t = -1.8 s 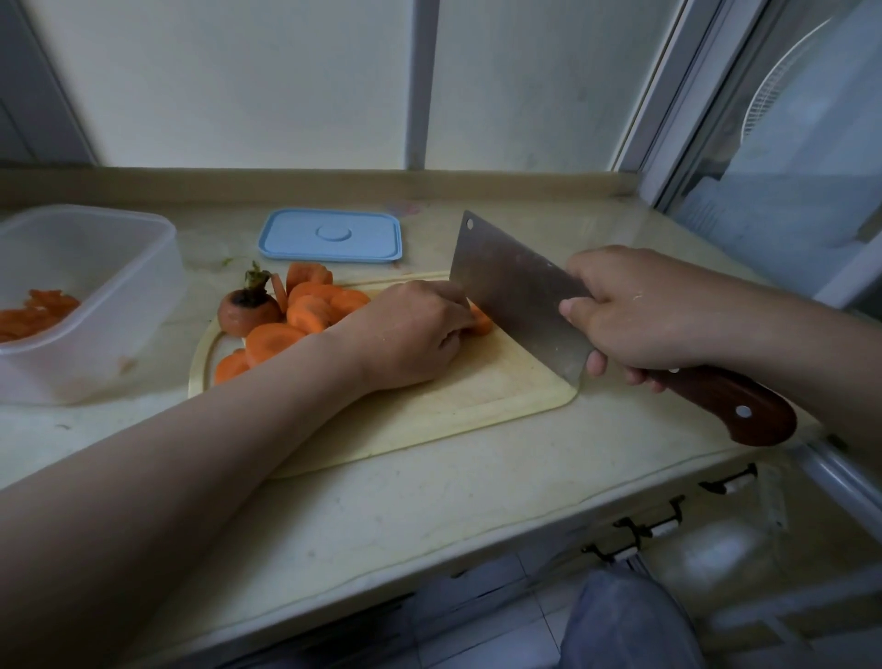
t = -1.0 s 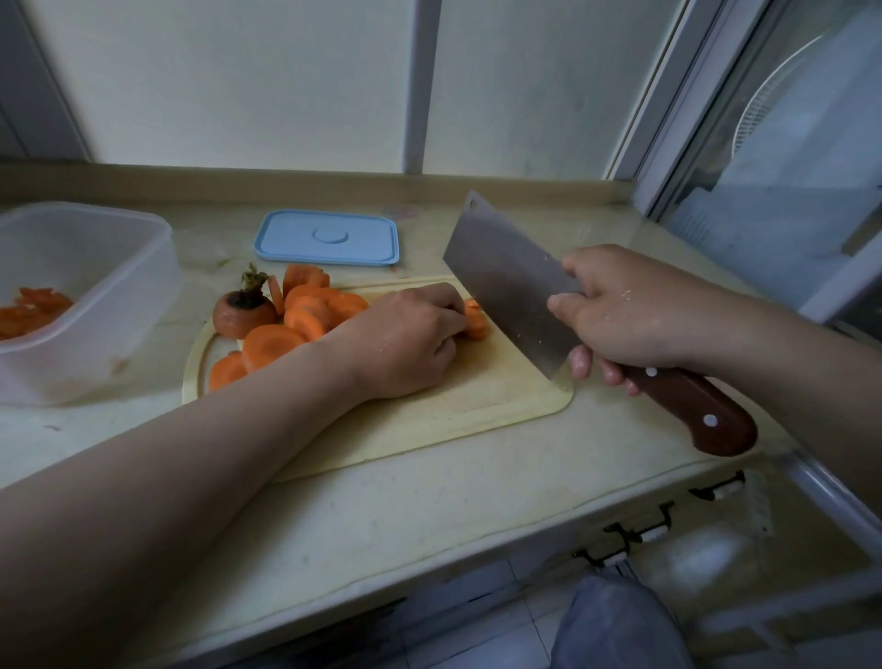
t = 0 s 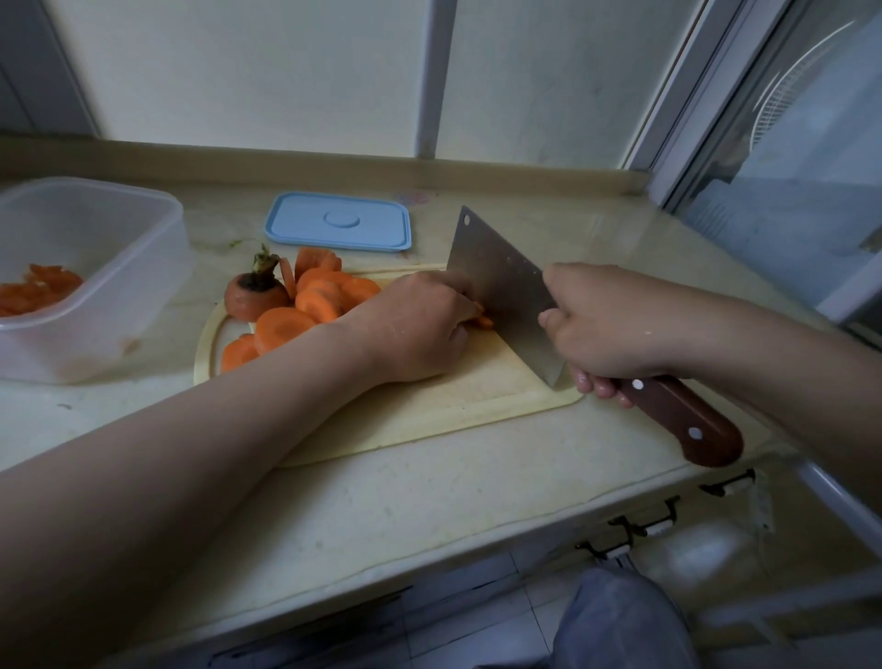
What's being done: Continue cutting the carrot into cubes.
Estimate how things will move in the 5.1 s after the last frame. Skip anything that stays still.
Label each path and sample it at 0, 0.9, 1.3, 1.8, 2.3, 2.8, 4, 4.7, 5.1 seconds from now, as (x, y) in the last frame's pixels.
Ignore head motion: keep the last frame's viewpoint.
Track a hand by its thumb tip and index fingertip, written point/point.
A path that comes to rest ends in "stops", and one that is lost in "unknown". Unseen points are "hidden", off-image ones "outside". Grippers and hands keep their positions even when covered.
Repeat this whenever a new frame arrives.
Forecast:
cleaver with brown wooden handle: (529, 312) (565, 306) (577, 293) (599, 282) (597, 282) (593, 283) (531, 316) (538, 318) (539, 319)
left hand: (462, 318)/(478, 319) (460, 311)/(469, 284) (481, 321)/(476, 270) (498, 320)/(518, 298) (492, 315)/(488, 309) (473, 335)/(489, 286) (479, 330)/(476, 299) (493, 334)/(481, 292) (484, 332)/(477, 290)
right hand: (544, 310)/(554, 323) (582, 310)/(568, 317) (587, 298)/(581, 308) (605, 291)/(597, 296) (606, 289)/(597, 295) (605, 290)/(591, 288) (564, 326)/(533, 322) (576, 322)/(528, 295) (583, 322)/(536, 297)

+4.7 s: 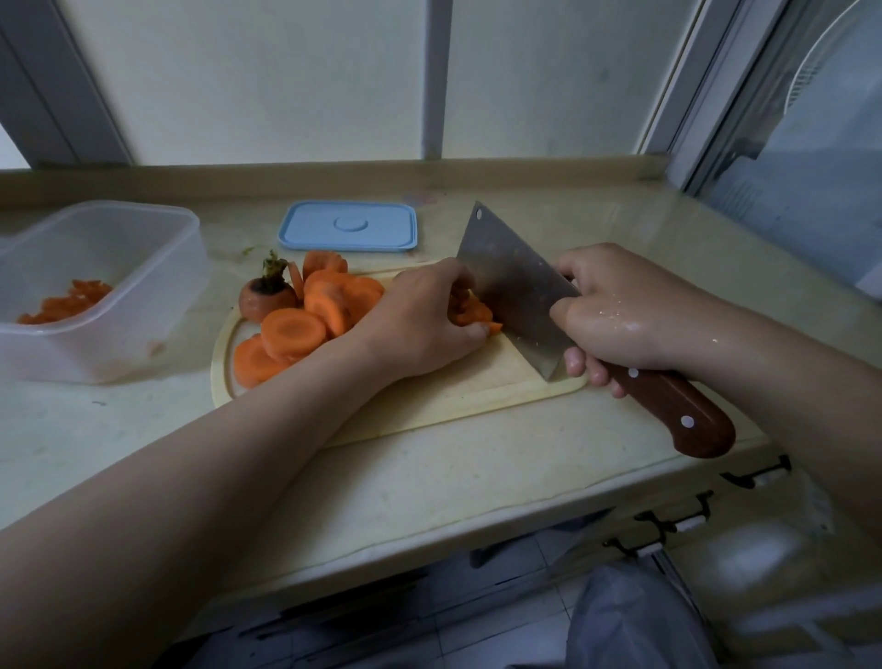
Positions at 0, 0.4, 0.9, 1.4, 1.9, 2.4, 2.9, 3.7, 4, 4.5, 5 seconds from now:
cleaver with brown wooden handle: (535, 306) (537, 307) (534, 306) (553, 301) (550, 314) (560, 297) (540, 305) (507, 315) (498, 294) (531, 301) (525, 309)
left hand: (493, 325)/(481, 284) (484, 323)/(477, 283) (489, 322)/(476, 298) (467, 319)/(465, 289) (466, 313)/(465, 306) (483, 328)/(483, 312) (468, 320)/(469, 310) (471, 319)/(476, 316) (471, 325)/(473, 317) (453, 312)/(465, 309) (463, 318)/(468, 317)
right hand: (573, 308)/(524, 284) (580, 308)/(534, 286) (574, 303)/(528, 274) (592, 300)/(552, 280) (587, 313)/(539, 271) (601, 294)/(563, 265) (580, 304)/(537, 267) (546, 324)/(535, 332) (542, 310)/(519, 309) (574, 309)/(558, 316) (563, 310)/(567, 346)

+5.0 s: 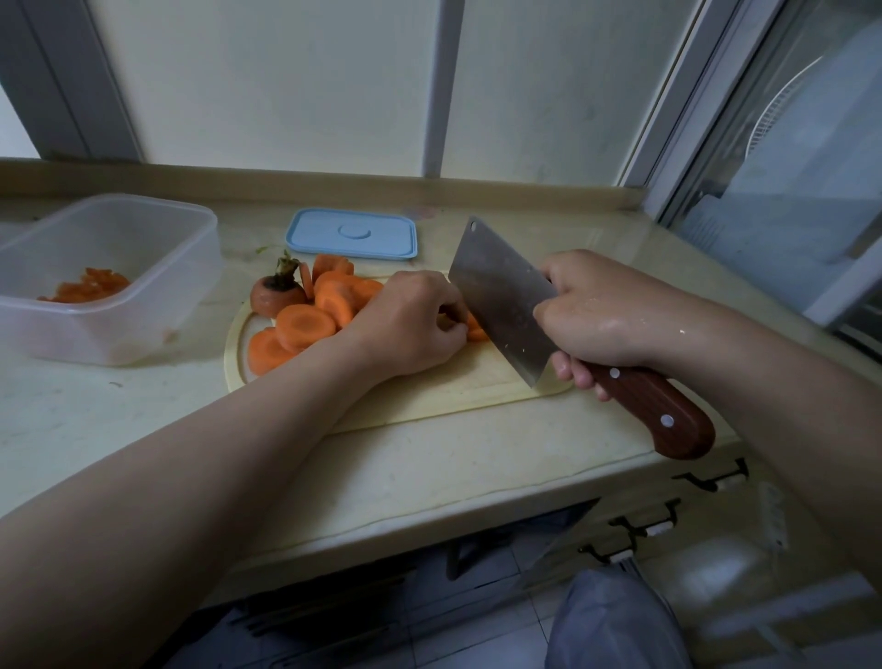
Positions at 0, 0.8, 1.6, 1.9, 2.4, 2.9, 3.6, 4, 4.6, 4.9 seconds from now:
cleaver with brown wooden handle: (521, 314) (498, 322) (513, 317) (534, 326) (569, 313) (532, 339) (538, 320) (451, 249) (105, 244) (175, 225)
small bunch of carrot pieces: (471, 327) (467, 328) (466, 327) (470, 329) (85, 289) stops
left hand: (462, 322)/(466, 322) (459, 322)/(467, 319) (462, 313)/(461, 308) (467, 320)/(467, 320) (458, 315)/(463, 281) (516, 301)/(475, 293) (507, 270)/(489, 286) (413, 182)/(399, 212) (47, 214)/(65, 243) (15, 199)/(34, 221)
right hand: (555, 317)/(558, 349) (529, 326)/(523, 332) (544, 315)/(517, 303) (557, 327)/(528, 327) (588, 315)/(573, 319) (550, 339)/(543, 352) (546, 322)/(538, 334) (461, 245)/(449, 252) (159, 244)/(114, 247) (228, 232)/(183, 238)

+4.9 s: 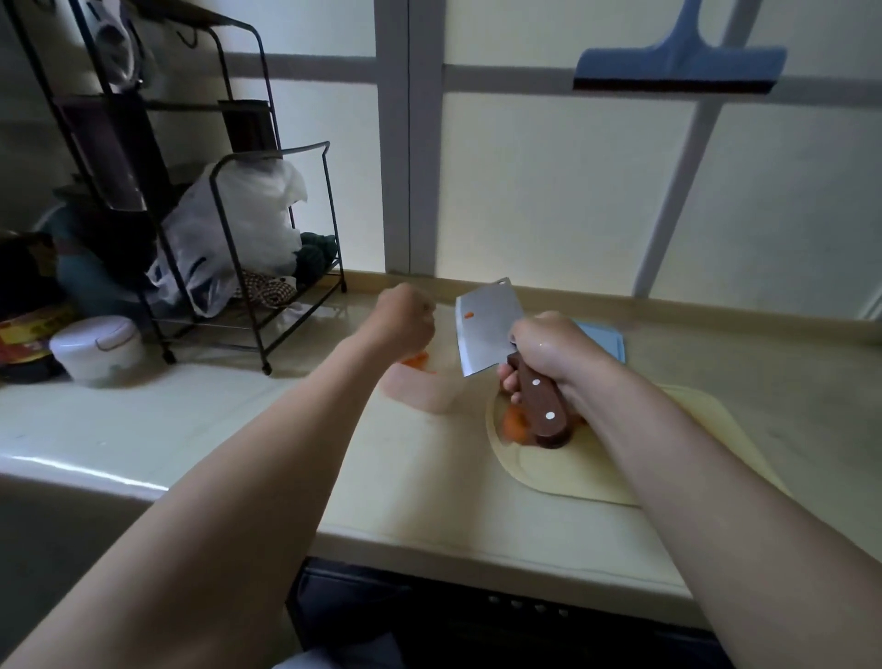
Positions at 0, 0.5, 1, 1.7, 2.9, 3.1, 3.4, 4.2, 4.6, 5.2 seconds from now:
cleaver with brown wooden handle: (498, 341) (522, 340) (760, 408) (735, 473) (532, 336) (609, 334) (726, 386) (721, 408) (712, 410) (712, 410)
left hand: (412, 313)/(422, 326) (432, 311)/(430, 304) (633, 395)/(641, 388) (661, 430)/(664, 424) (424, 324)/(442, 329) (492, 321)/(518, 316) (606, 395)/(618, 357) (598, 399)/(606, 399) (595, 400)/(599, 401) (587, 398)/(603, 405)
right hand: (524, 347)/(501, 348) (547, 344)/(525, 346) (784, 417)/(776, 425) (762, 484)/(752, 487) (548, 339)/(538, 345) (625, 339)/(623, 347) (740, 393)/(730, 404) (740, 418)/(730, 421) (734, 422)/(718, 423) (733, 423)/(719, 422)

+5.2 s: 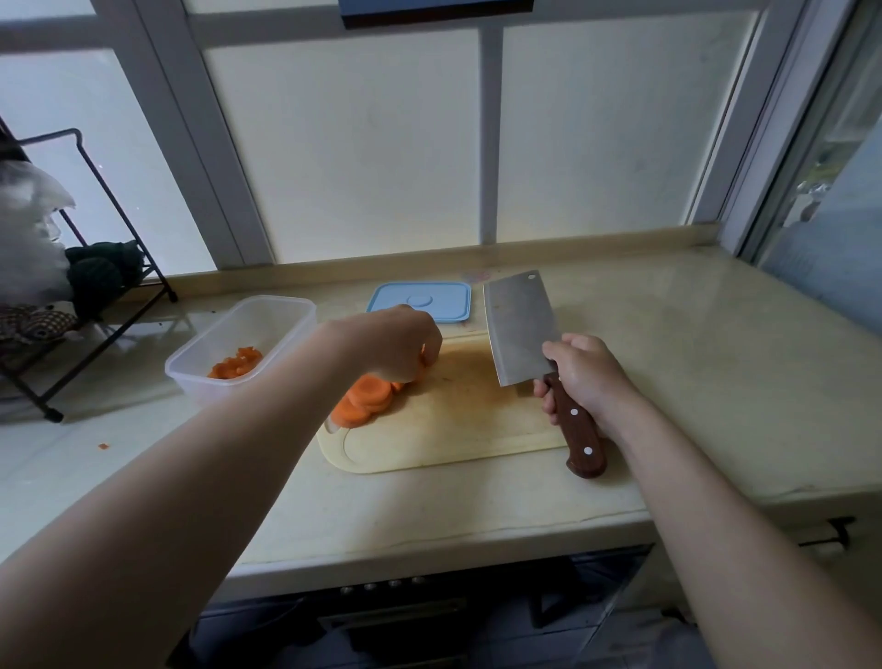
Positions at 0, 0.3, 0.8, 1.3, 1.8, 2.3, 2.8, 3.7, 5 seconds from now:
cleaver with brown wooden handle: (528, 346) (528, 347) (530, 346) (532, 343) (537, 340) (578, 350) (563, 376) (557, 377) (563, 390)
small stack of carrot slices: (419, 364) (416, 356) (421, 354) (433, 352) (464, 364) (499, 378) stops
left hand: (415, 362)/(434, 365) (423, 371)/(423, 366) (409, 364)/(428, 352) (420, 351)/(452, 350) (439, 356)/(443, 350) (514, 371)/(506, 364) (499, 378)/(503, 371) (514, 369)/(514, 366) (505, 386)/(514, 384)
right hand: (548, 354)/(534, 357) (547, 352)/(536, 357) (548, 351)/(535, 356) (550, 349)/(536, 355) (553, 347)/(540, 350) (601, 353)/(587, 359) (591, 373)/(577, 379) (569, 375)/(562, 362) (577, 389)/(572, 373)

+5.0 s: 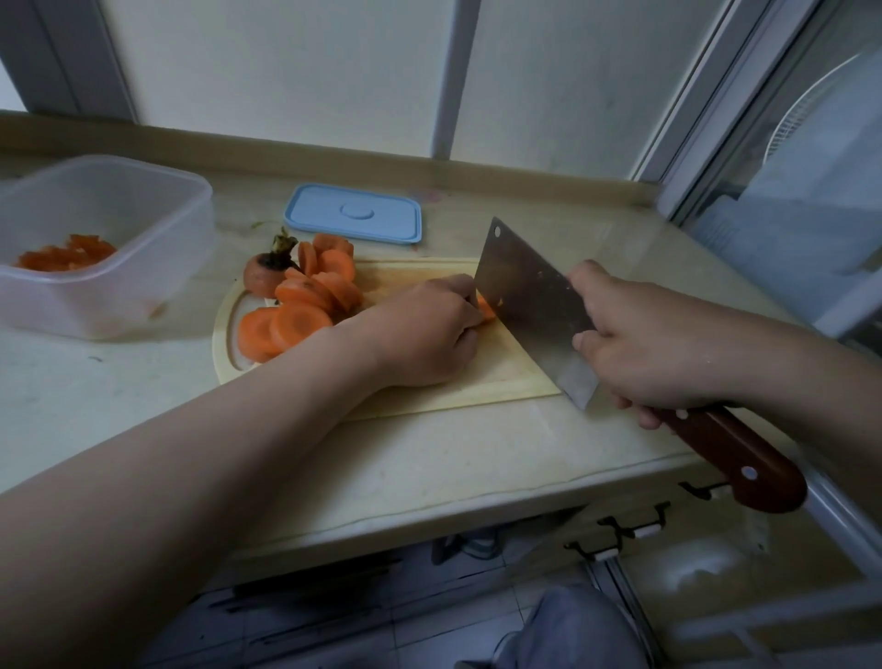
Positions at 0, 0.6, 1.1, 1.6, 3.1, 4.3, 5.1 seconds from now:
cleaver with brown wooden handle: (557, 331) (555, 313) (556, 331) (556, 327) (541, 309) (565, 274) (571, 271)
left hand: (479, 323)/(482, 323) (465, 325)/(481, 318) (466, 328)/(476, 325) (464, 327)/(484, 319) (456, 321)/(461, 311) (492, 315)/(489, 270) (462, 300)/(476, 296)
right hand: (575, 331)/(569, 312) (574, 300)/(572, 312) (569, 307)/(576, 331) (568, 324)/(605, 380) (559, 303)/(566, 336) (574, 284)/(574, 299) (579, 281)/(576, 297)

